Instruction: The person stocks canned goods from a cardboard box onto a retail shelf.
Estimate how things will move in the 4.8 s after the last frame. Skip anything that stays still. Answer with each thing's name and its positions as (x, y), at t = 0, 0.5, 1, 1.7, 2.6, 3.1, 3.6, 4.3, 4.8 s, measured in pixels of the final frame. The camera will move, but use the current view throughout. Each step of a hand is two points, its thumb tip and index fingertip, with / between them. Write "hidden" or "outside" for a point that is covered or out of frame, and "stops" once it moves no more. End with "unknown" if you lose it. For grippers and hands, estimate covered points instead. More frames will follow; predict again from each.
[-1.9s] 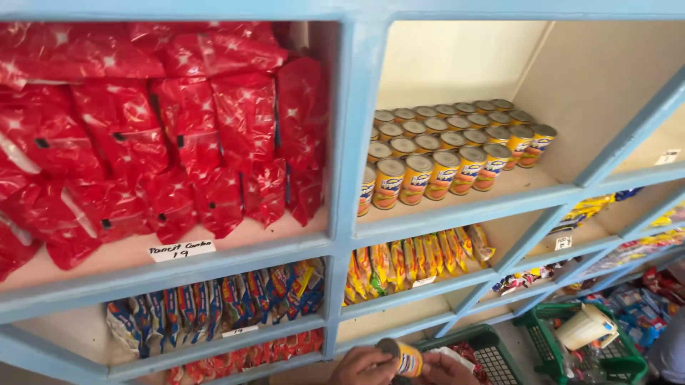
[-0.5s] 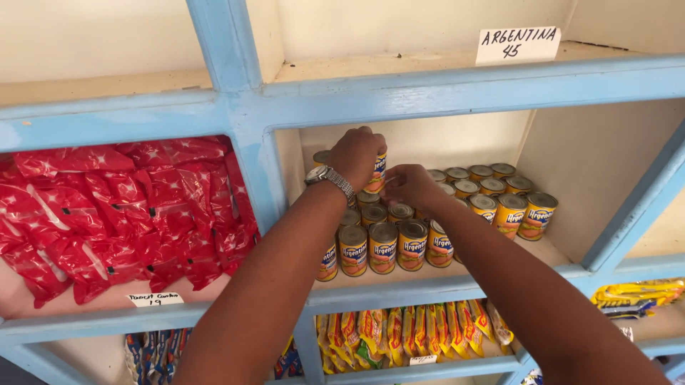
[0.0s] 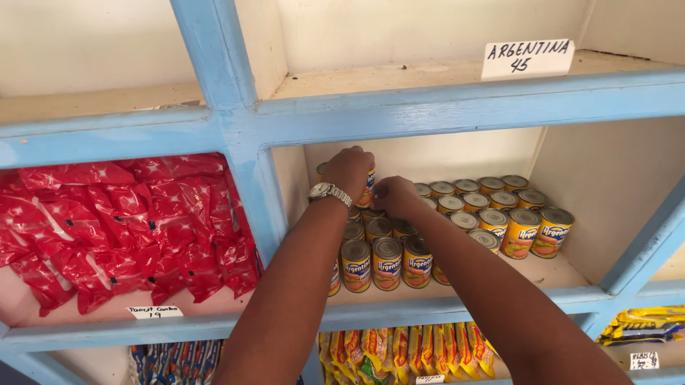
left hand: (369, 168)/(368, 168) (362, 167)/(359, 167) (360, 167)/(360, 167) (362, 172)/(363, 173) (312, 376)/(328, 356) outside outside outside outside
right hand: (372, 207)/(377, 196) (369, 208)/(374, 197) (369, 210)/(374, 198) (383, 211)/(382, 196) (346, 329)/(334, 305) outside outside outside outside

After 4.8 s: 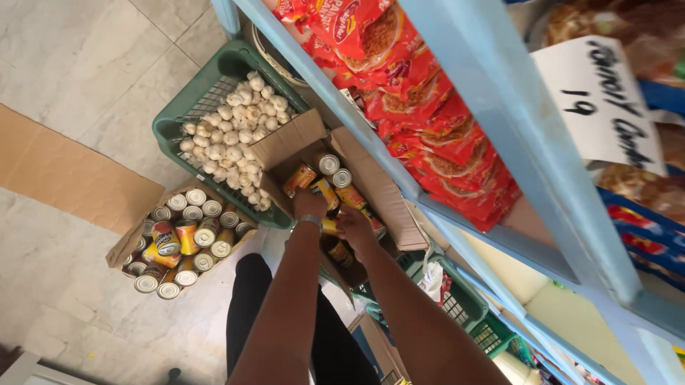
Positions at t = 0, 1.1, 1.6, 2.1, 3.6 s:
yellow Argentina can: (332, 227) (377, 275) outside outside hidden
left hand: (322, 202)/(313, 194) (369, 311)/(401, 294) unknown
right hand: (340, 221)/(339, 209) (396, 286)/(390, 272) unknown

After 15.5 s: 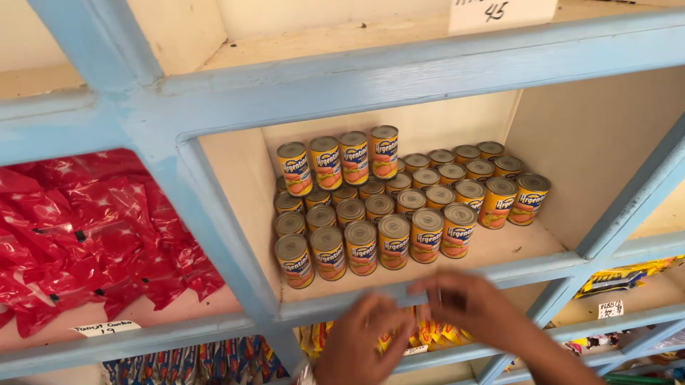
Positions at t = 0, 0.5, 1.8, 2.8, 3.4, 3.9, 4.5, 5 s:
left hand: (404, 331)/(404, 319) outside outside outside outside outside outside unknown
right hand: (427, 310)/(413, 292) outside outside outside outside outside outside unknown

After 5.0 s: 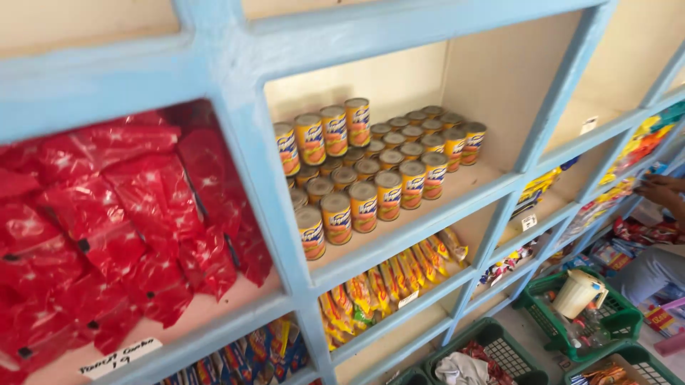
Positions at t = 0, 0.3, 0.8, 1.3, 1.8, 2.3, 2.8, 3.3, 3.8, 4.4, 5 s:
yellow Argentina can: outside (408, 331) (481, 189) (418, 93) (395, 99) (395, 100) (406, 93) (427, 73) hidden hidden hidden

